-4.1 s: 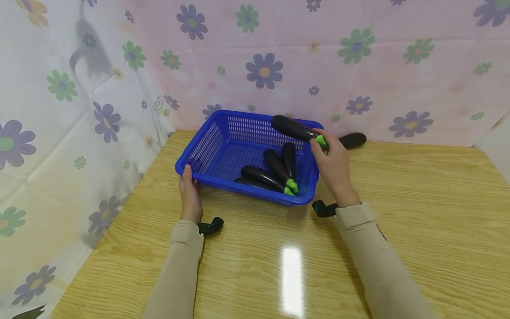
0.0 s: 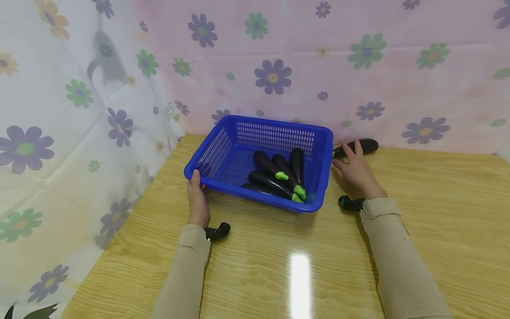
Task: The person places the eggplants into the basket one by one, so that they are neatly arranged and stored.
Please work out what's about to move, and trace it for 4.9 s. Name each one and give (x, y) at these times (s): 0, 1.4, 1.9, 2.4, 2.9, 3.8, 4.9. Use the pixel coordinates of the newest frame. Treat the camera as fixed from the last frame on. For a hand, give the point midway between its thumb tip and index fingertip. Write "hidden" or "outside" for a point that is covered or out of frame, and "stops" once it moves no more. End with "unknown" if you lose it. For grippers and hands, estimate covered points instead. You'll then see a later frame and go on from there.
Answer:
dark purple eggplant with green stem: (355, 148) (359, 155) (375, 154) (384, 156) (389, 145) (380, 122) (280, 145)
right hand: (344, 150) (350, 154) (372, 163) (392, 152) (393, 149) (382, 130) (295, 148)

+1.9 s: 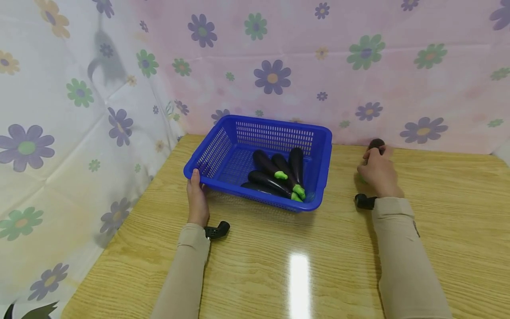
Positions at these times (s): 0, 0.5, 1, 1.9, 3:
dark purple eggplant with green stem: (373, 153) (382, 156) (387, 145) (378, 122) (279, 145)
right hand: (370, 163) (390, 152) (391, 149) (381, 130) (294, 147)

